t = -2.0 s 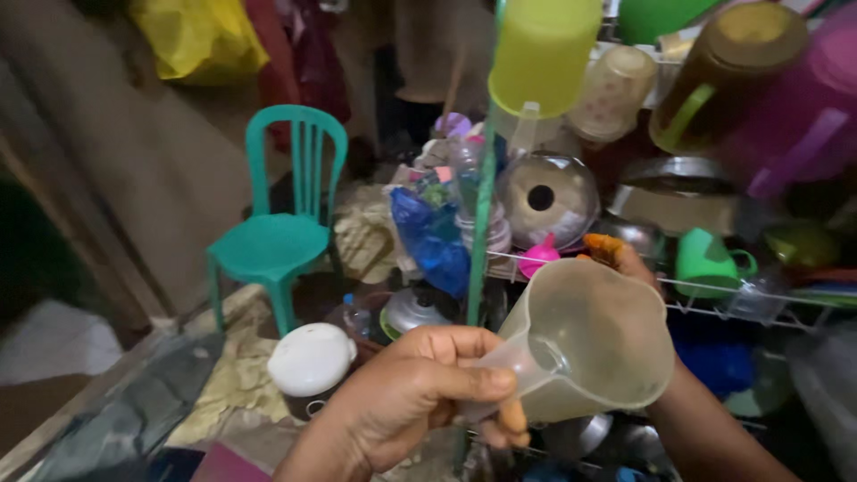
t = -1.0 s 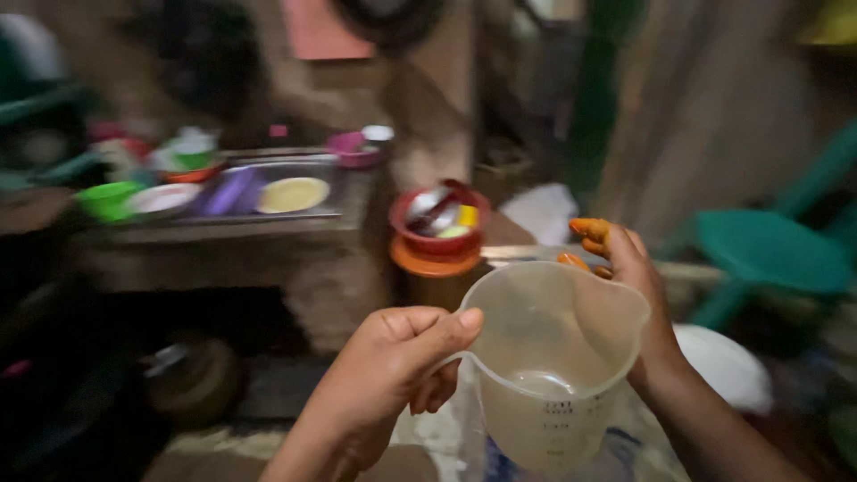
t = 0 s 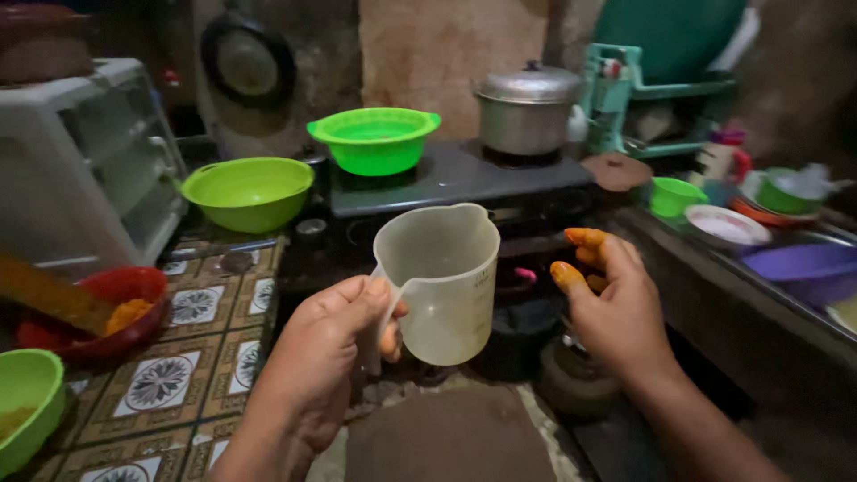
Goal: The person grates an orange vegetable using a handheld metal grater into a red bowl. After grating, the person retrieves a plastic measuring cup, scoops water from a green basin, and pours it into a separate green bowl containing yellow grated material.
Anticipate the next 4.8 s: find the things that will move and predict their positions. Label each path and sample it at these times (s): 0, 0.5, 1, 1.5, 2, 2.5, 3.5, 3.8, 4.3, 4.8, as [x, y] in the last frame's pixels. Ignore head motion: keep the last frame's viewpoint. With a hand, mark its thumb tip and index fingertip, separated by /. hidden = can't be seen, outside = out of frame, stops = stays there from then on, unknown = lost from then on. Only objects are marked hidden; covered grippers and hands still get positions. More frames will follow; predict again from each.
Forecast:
translucent plastic measuring cup: [439, 281] [338, 189] [281, 153] [291, 109] [337, 80] [360, 118] [379, 126] [376, 116] [362, 98] [322, 85]
left hand: [384, 277]/[403, 309] [311, 196]/[327, 217] [259, 152]/[272, 173] [277, 109]/[283, 133] [338, 85]/[333, 98] [373, 127]/[367, 131] [366, 115]/[365, 125] [359, 105]/[360, 116] [340, 87]/[345, 99] [293, 75]/[300, 91]
right hand: [558, 270]/[570, 236] [453, 200]/[458, 175] [395, 152]/[403, 130] [385, 126]/[392, 109] [419, 84]/[422, 76] [418, 89]/[420, 83] [428, 85]/[427, 78] [424, 82]/[424, 76] [413, 82]/[412, 76] [374, 82]/[370, 77]

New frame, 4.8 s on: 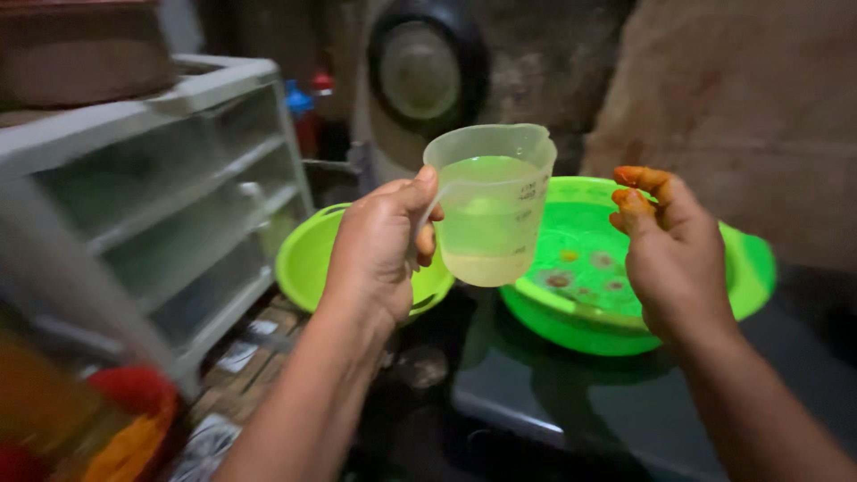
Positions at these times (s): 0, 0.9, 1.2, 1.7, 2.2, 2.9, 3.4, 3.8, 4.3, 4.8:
translucent plastic measuring cup: [490, 204] outside outside outside outside outside outside outside outside outside
left hand: [429, 172]/[433, 210] outside outside outside outside outside outside outside outside outside
right hand: [627, 198]/[618, 179] [95, 448]/[82, 423] outside outside outside outside outside outside outside outside

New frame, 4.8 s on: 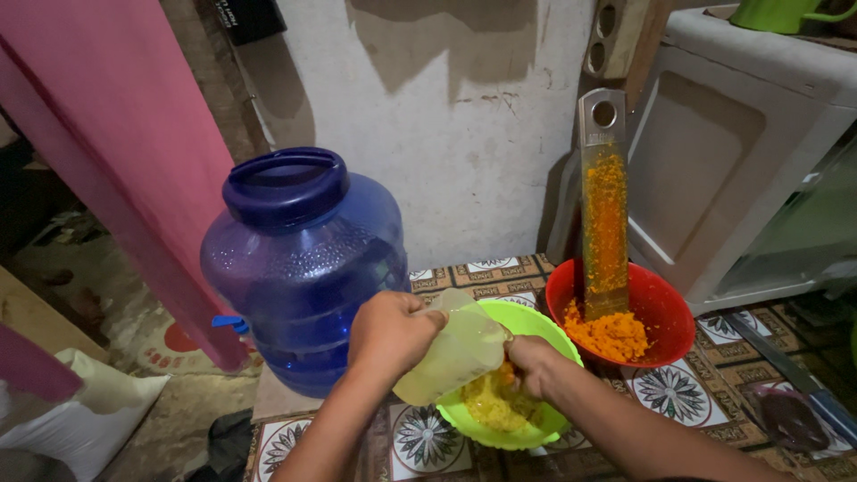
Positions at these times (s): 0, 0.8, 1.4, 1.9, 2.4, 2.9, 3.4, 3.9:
left hand: [442, 315]/[429, 319] [440, 318]/[426, 314] [440, 322]/[426, 313] [441, 322]/[429, 310] [447, 321]/[436, 309] [453, 320]/[443, 320] [459, 318]/[448, 323] [468, 322]/[458, 329]
right hand: [497, 339]/[494, 348] [496, 345]/[489, 346] [494, 348]/[484, 347] [492, 351]/[483, 346] stops

